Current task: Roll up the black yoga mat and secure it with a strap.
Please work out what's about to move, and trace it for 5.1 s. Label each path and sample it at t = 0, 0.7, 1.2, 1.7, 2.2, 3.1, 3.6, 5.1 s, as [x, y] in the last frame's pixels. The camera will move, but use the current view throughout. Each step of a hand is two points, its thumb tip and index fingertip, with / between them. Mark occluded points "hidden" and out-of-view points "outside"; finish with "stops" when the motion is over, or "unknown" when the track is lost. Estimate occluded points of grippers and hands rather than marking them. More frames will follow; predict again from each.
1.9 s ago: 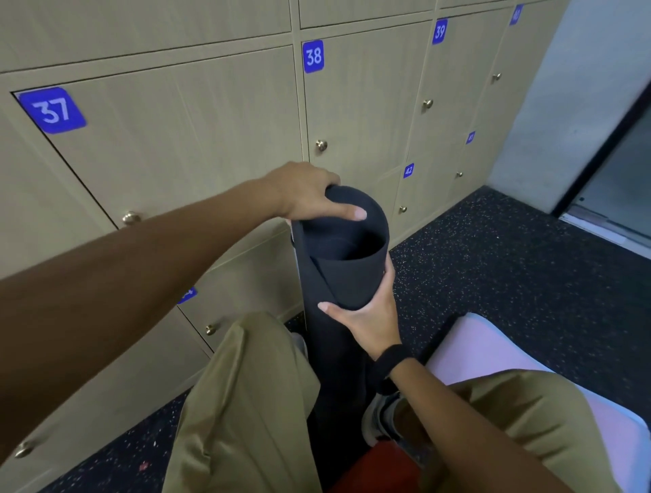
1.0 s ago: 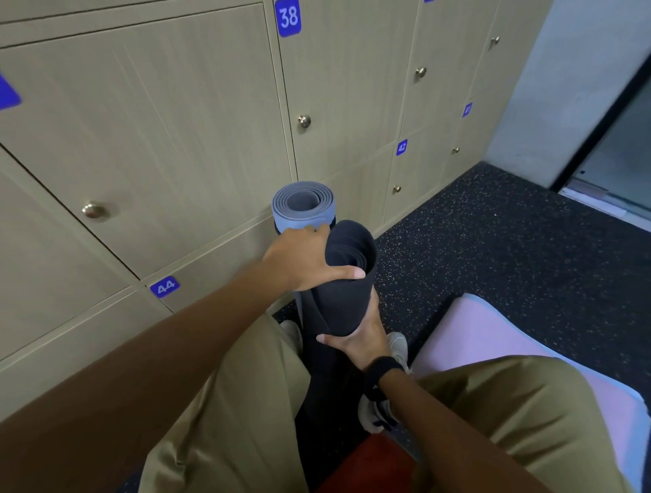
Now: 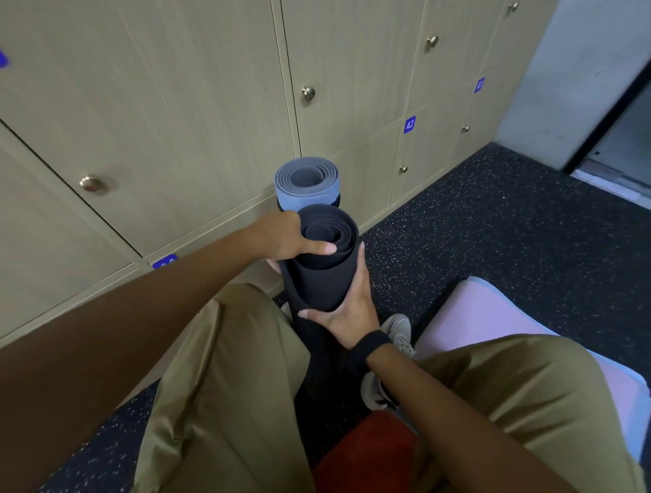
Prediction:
black yoga mat: [323, 295] [315, 305] [301, 303] [296, 304] [292, 313] [302, 322] [302, 308] [347, 324]
black elastic strap: [367, 347] [368, 348] [363, 336] [353, 335] [356, 335] [366, 330] [361, 337] [389, 262]
left hand: [346, 250]/[309, 246] [307, 267]/[299, 221] [297, 257]/[281, 237] [303, 274]/[305, 218] [301, 275]/[295, 243] [312, 295]/[307, 255] [316, 270]/[304, 228] [351, 269]/[341, 271]
right hand: [298, 314]/[362, 243] [296, 311]/[332, 254] [298, 300]/[328, 259] [284, 321]/[313, 267] [287, 316]/[302, 266] [315, 300]/[330, 273] [297, 322]/[318, 266] [355, 310]/[328, 256]

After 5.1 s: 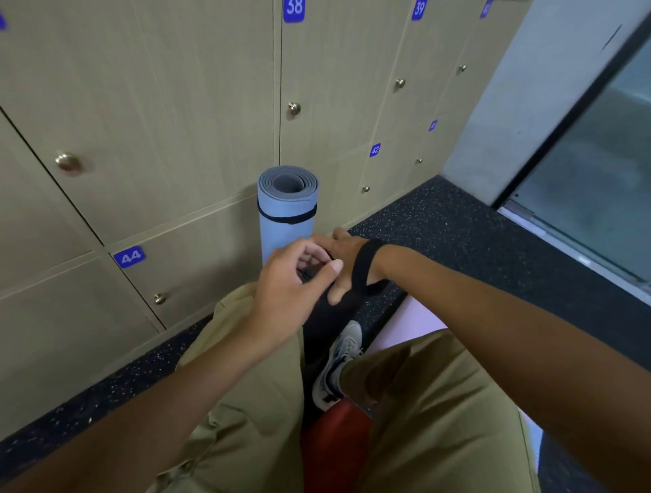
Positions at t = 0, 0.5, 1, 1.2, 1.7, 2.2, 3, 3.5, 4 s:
black yoga mat: [323, 317] [324, 323] [326, 319] [325, 321] [330, 327] [335, 327] [341, 340] [330, 337] [324, 338]
black elastic strap: [364, 264] [366, 266] [343, 268] [336, 269] [334, 285] [338, 299] [348, 314] [341, 316] [336, 315]
left hand: [337, 266]/[328, 267] [367, 263]/[352, 257] [330, 253]/[326, 262] [319, 248]/[317, 258] [303, 267]/[302, 275] [305, 286]/[305, 294] [317, 297]/[313, 300] [306, 273]/[305, 280] [364, 272]/[352, 225]
right hand: [333, 304]/[309, 256] [355, 269]/[366, 269] [328, 317]/[313, 264] [332, 315]/[318, 272] [346, 325]/[319, 263] [362, 316]/[336, 264] [371, 318]/[342, 267] [349, 322]/[330, 261] [339, 299]/[334, 243]

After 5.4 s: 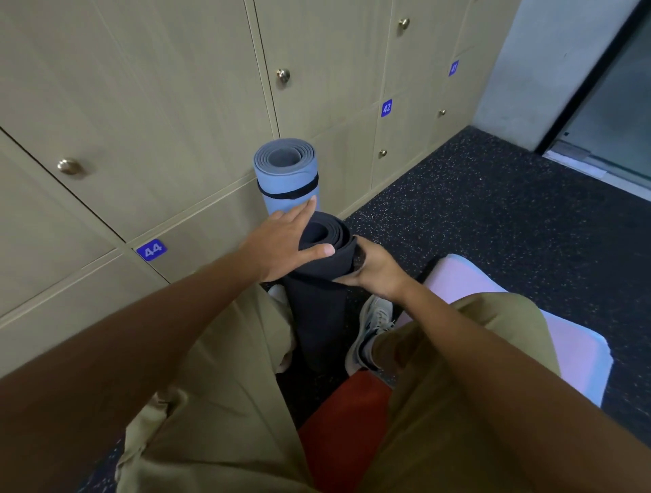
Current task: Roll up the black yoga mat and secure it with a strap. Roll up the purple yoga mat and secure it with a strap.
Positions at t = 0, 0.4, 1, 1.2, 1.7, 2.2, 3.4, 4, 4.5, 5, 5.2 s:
black yoga mat: [319, 297] [306, 284] [233, 267] [222, 258] [220, 259] [205, 256] stops
black elastic strap: [321, 282] [298, 261] [218, 238] [208, 230] [207, 235] hidden hidden hidden hidden hidden hidden
light purple yoga mat: [539, 330] [539, 330] [539, 330] [539, 330] [539, 330] [539, 330] [539, 330] [595, 322] outside [550, 180] [478, 144]
left hand: [332, 248]/[312, 198] [308, 252]/[283, 190] [229, 219]/[202, 195] [219, 213]/[191, 184] [218, 220]/[187, 178] [281, 204]/[279, 188] [538, 304]/[532, 287] [527, 324]/[522, 308] [530, 286]/[523, 268] [435, 197]/[429, 177] [396, 175]/[394, 147]
right hand: [334, 286]/[338, 249] [369, 245]/[369, 229] [345, 255]/[343, 248] [331, 258]/[330, 251] [332, 263]/[332, 256] [405, 216]/[402, 208] [548, 397]/[570, 402] [550, 410]/[547, 432] [598, 302]/[625, 294] [517, 211]/[528, 191] [485, 164]/[491, 136]

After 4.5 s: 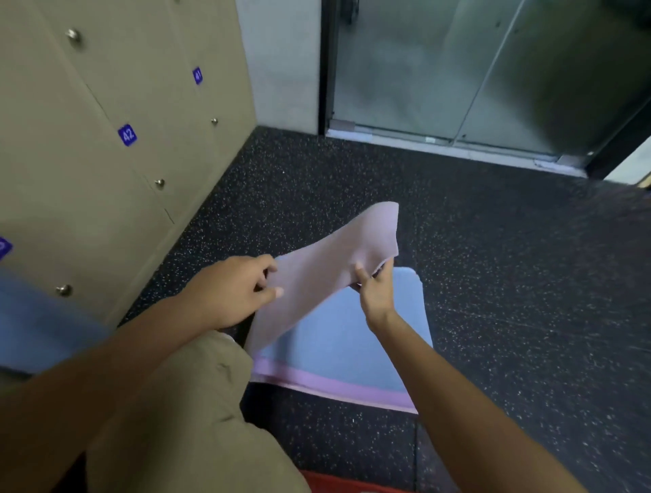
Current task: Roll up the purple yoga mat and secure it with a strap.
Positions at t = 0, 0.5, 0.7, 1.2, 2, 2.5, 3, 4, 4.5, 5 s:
light purple yoga mat: [323, 269] [189, 202] [100, 183] outside [79, 335] [26, 465] outside outside outside outside
left hand: [282, 290]/[277, 271] [84, 259]/[80, 232] outside outside outside outside outside outside outside outside
right hand: [359, 265]/[375, 247] [224, 226]/[226, 201] [134, 196]/[123, 162] [128, 263]/[117, 257] [185, 295]/[196, 158] [134, 452]/[142, 447] outside outside outside outside

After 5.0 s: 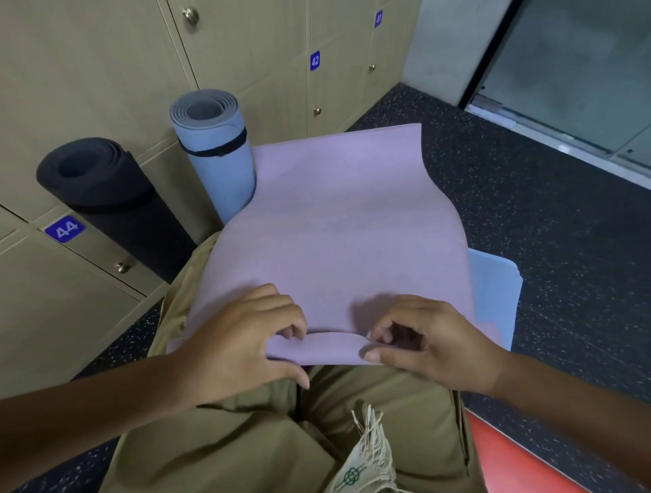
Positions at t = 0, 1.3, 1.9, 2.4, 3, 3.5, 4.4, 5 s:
light purple yoga mat: [336, 249] [324, 239] [328, 228] [330, 230] [330, 235] [328, 226] [338, 204] [337, 197]
left hand: [312, 386]/[295, 349] [308, 351]/[287, 333] [307, 323]/[293, 297] [305, 311]/[290, 312] [302, 319]/[294, 301] [300, 321]/[289, 291] [309, 253]/[303, 244] [315, 271]/[314, 250]
right hand: [368, 352]/[379, 343] [360, 325]/[370, 303] [365, 309]/[388, 300] [366, 307]/[382, 295] [364, 320]/[381, 296] [368, 299]/[376, 287] [368, 281]/[383, 259] [373, 257]/[387, 251]

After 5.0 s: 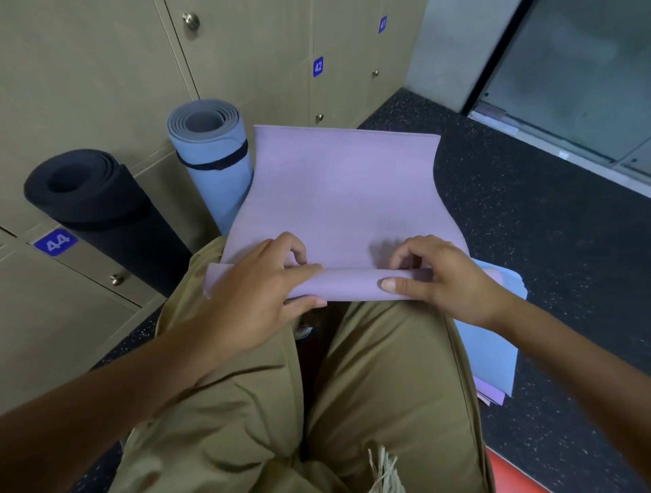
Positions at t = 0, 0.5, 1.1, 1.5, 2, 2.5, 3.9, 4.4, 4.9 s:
light purple yoga mat: [344, 219] [380, 213] [370, 206] [382, 211] [367, 208] [373, 207] [399, 243] [382, 289] [370, 272]
left hand: [321, 299]/[319, 273] [351, 263]/[349, 259] [354, 268]/[342, 236] [363, 239]/[347, 236] [352, 252]/[322, 220] [360, 224]/[325, 215] [352, 292]/[306, 236] [345, 374]/[316, 327] [344, 324]/[322, 291]
right hand: [382, 284]/[397, 276] [413, 279]/[414, 258] [401, 249]/[406, 248] [405, 248]/[409, 234] [390, 213]/[398, 234] [395, 213]/[402, 215] [432, 294]/[465, 244] [408, 370]/[428, 313] [399, 322]/[394, 295]

